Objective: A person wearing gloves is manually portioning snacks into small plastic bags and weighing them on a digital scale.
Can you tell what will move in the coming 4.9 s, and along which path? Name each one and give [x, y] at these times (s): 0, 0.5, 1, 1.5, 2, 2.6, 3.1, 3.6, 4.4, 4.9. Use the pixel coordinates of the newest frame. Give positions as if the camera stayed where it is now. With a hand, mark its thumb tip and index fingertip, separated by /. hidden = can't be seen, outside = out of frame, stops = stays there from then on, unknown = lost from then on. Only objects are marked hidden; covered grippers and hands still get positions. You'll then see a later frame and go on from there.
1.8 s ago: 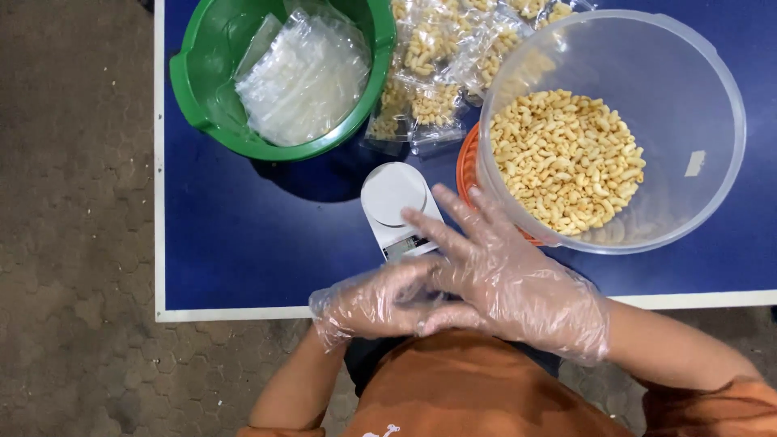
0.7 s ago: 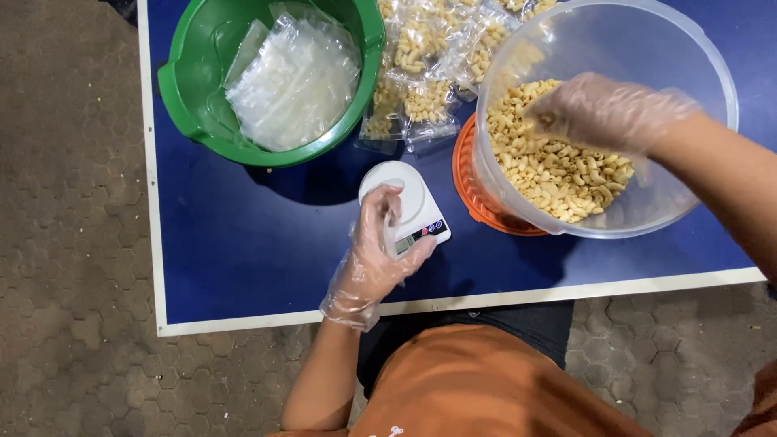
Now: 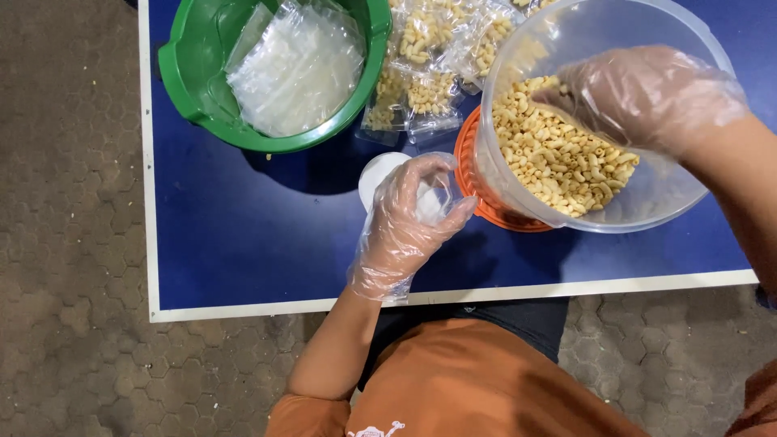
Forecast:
small clear plastic snack bag: [431, 200] [446, 197] [452, 196] [450, 192] [429, 195] [398, 206] [372, 234] [258, 287] [397, 242] [342, 226]
left hand: [473, 201]/[449, 163] [494, 200]/[465, 153] [498, 200]/[462, 151] [501, 203]/[462, 146] [477, 193]/[447, 158] [439, 204]/[410, 178] [403, 229]/[384, 205] [281, 264]/[256, 258] [421, 250]/[400, 213] [374, 219]/[321, 189]
right hand: [541, 106]/[570, 94] [463, 192]/[421, 161] [481, 208]/[444, 119] [474, 158]/[436, 89] [525, 309]/[502, 277] [542, 302]/[515, 294] [389, 252]/[389, 237] [269, 177]/[263, 165] [416, 257]/[395, 250] [566, 217]/[541, 188]

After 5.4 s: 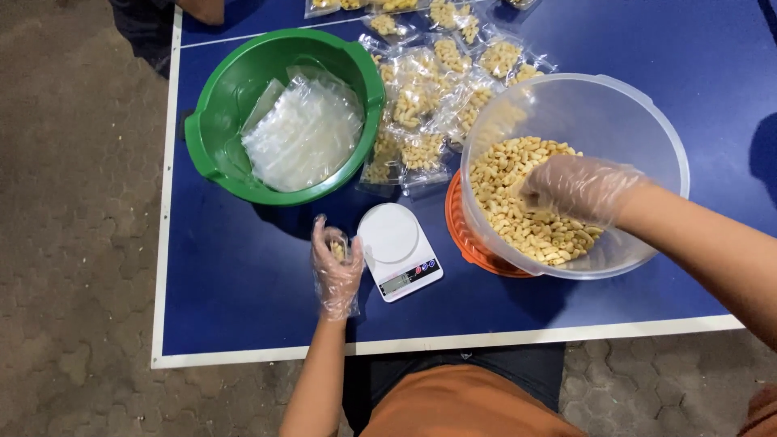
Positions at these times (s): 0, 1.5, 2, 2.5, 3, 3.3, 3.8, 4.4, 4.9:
small clear plastic snack bag: [338, 250] [397, 212] [402, 213] [408, 216] [386, 230] [389, 230] [391, 228] [407, 222] [413, 216]
left hand: [357, 239]/[322, 218] [427, 207]/[398, 172] [439, 206]/[407, 165] [445, 214]/[412, 175] [422, 218]/[399, 205] [430, 237]/[383, 180] [429, 231]/[386, 185] [449, 224]/[405, 172] [454, 220]/[410, 168]
right hand: [535, 205]/[540, 212] [405, 205]/[388, 177] [407, 198]/[386, 195] [417, 208]/[378, 179] [500, 171]/[490, 151] [517, 217]/[495, 189] [530, 164]/[530, 154] [432, 194]/[438, 197] [425, 181]/[429, 197]

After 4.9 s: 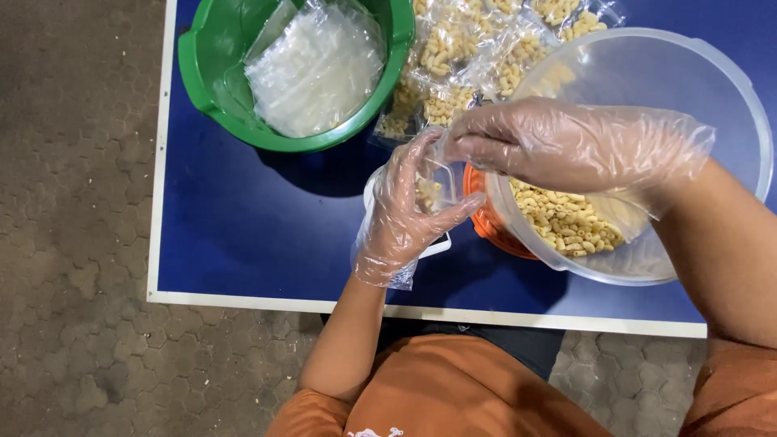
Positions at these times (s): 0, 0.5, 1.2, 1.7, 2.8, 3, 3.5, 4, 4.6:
left hand: [478, 200]/[436, 132] [479, 195]/[426, 127] [483, 192]/[437, 125] [488, 200]/[443, 128] [477, 187]/[417, 117] [482, 195]/[425, 123] [482, 195]/[418, 121] [479, 199]/[406, 123] [486, 211]/[422, 123]
right hand: [453, 153]/[454, 171] [453, 135]/[432, 146] [443, 157]/[421, 157] [435, 161]/[427, 160] [444, 141]/[432, 145] [432, 159]/[446, 162] [432, 149]/[429, 157] [432, 178]/[400, 133] [491, 134]/[484, 36]

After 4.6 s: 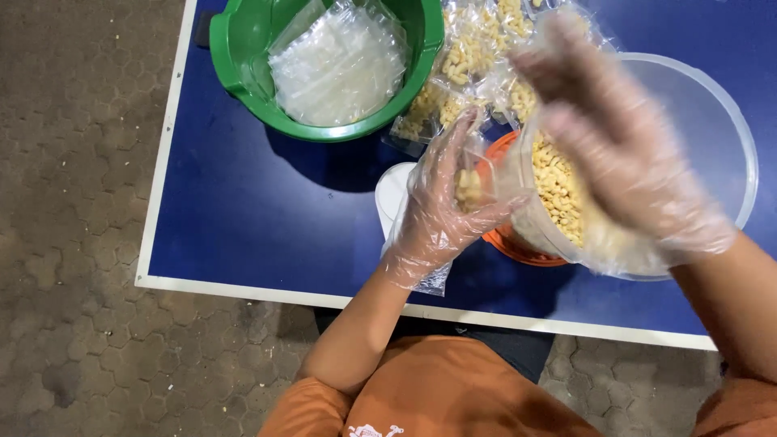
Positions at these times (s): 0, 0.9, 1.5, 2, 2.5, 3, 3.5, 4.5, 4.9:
small clear plastic snack bag: [472, 186] [448, 191] [476, 204] [483, 205] [479, 209] [466, 214] [455, 202] [486, 212] [490, 218]
left hand: [522, 200]/[470, 113] [496, 205]/[450, 125] [518, 222]/[486, 141] [520, 224]/[487, 147] [518, 225]/[489, 145] [518, 241]/[498, 177] [496, 217]/[456, 140] [525, 238]/[499, 151] [529, 245]/[508, 168]
right hand: [551, 120]/[559, 29] [561, 179]/[554, 156] [539, 171]/[494, 147] [525, 170]/[490, 126] [508, 189]/[460, 154] [480, 238]/[449, 172] [553, 228]/[528, 187] [537, 180]/[513, 163] [523, 206]/[487, 167]

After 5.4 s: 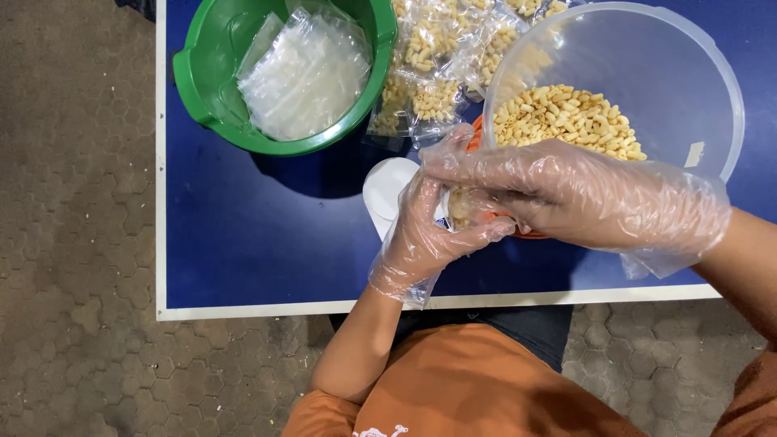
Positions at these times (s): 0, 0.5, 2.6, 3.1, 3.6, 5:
small clear plastic snack bag: [461, 205] [471, 206] [464, 200] [463, 207] [459, 194] [422, 195]
left hand: [506, 225]/[465, 136] [514, 226]/[479, 162] [508, 221]/[468, 150] [508, 218]/[467, 149] [506, 210]/[442, 131] [443, 206]/[402, 173]
right hand: [500, 202]/[426, 166] [481, 195]/[427, 150] [530, 164]/[443, 159] [495, 207]/[453, 132] [581, 116]/[569, 40] [395, 221]/[428, 136]

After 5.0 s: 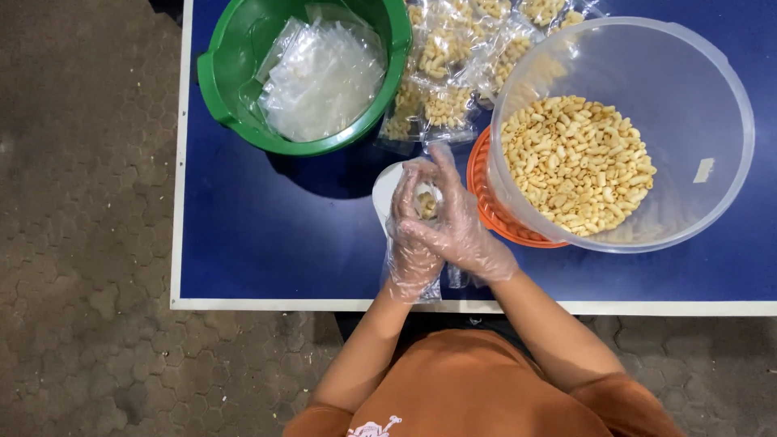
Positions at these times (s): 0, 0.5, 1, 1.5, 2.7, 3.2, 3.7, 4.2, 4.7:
small clear plastic snack bag: [426, 203] [429, 224] [416, 217] [395, 195] [397, 194] stops
left hand: [448, 213]/[408, 180] [433, 206]/[405, 164] [409, 188]/[394, 170] [375, 178]/[353, 170] [340, 213]/[341, 205] [360, 199]/[361, 195] [368, 181]/[366, 179] [371, 180]/[362, 182] [385, 180]/[377, 175]
right hand: [399, 226]/[435, 146] [422, 190]/[446, 131] [411, 190]/[425, 159] [427, 181]/[435, 157] [459, 210]/[448, 195] [454, 210]/[443, 200] [446, 212]/[440, 201] [452, 211]/[443, 200] [435, 221]/[436, 198]

